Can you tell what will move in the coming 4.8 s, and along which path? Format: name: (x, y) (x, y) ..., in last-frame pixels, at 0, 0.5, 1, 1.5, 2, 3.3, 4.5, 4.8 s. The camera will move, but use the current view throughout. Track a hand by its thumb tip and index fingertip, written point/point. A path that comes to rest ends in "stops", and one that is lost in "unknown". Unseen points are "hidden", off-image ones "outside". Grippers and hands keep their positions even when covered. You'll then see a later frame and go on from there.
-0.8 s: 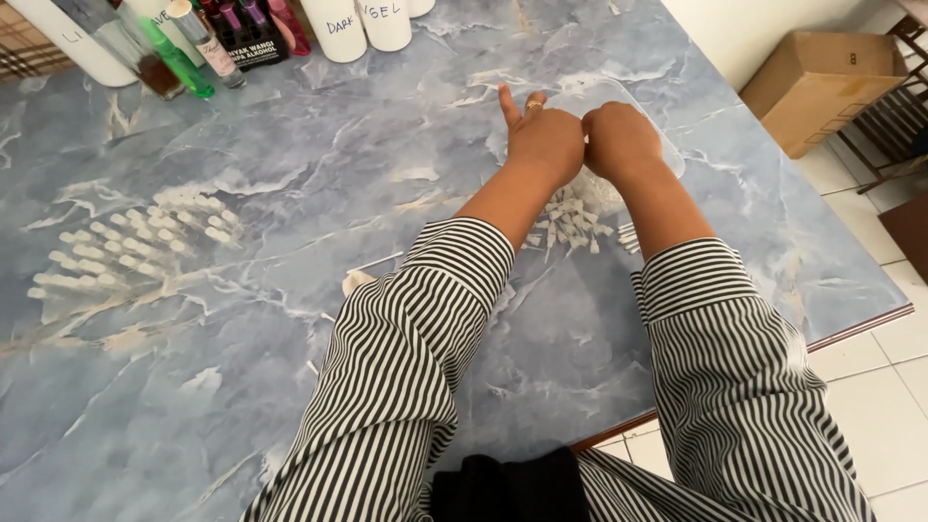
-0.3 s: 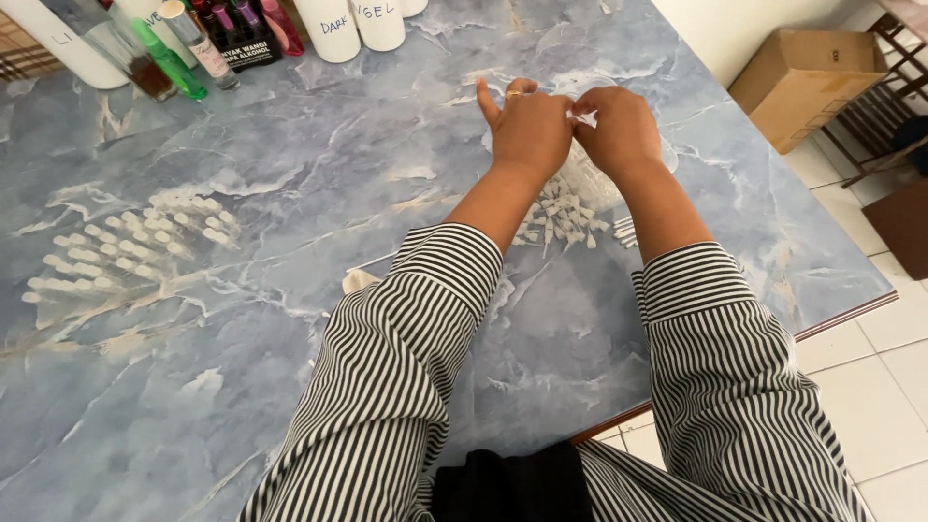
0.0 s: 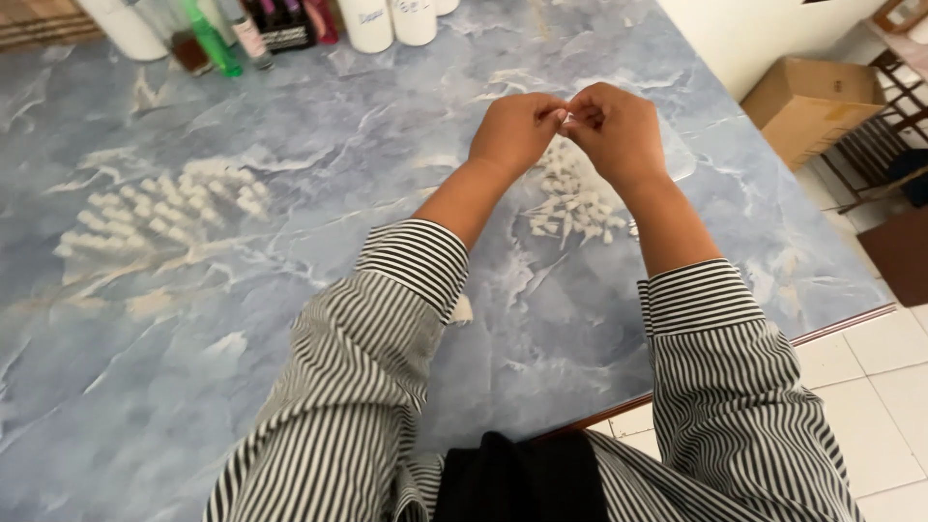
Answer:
small clear plastic vial: (567, 117) (401, 199) (364, 223) (364, 226) (364, 225) (362, 226) (352, 235) (351, 234)
left hand: (557, 113)/(569, 120) (393, 205)/(394, 187) (355, 236)/(352, 217) (359, 245)/(355, 226) (362, 247)/(361, 225) (364, 247)/(359, 226) (351, 243)/(347, 228) (354, 246)/(346, 232)
right hand: (566, 126)/(571, 117) (407, 204)/(400, 188) (378, 230)/(377, 203) (373, 230)/(376, 206) (369, 231)/(367, 206) (369, 227)/(369, 216) (361, 238)/(359, 225) (361, 238)/(358, 225)

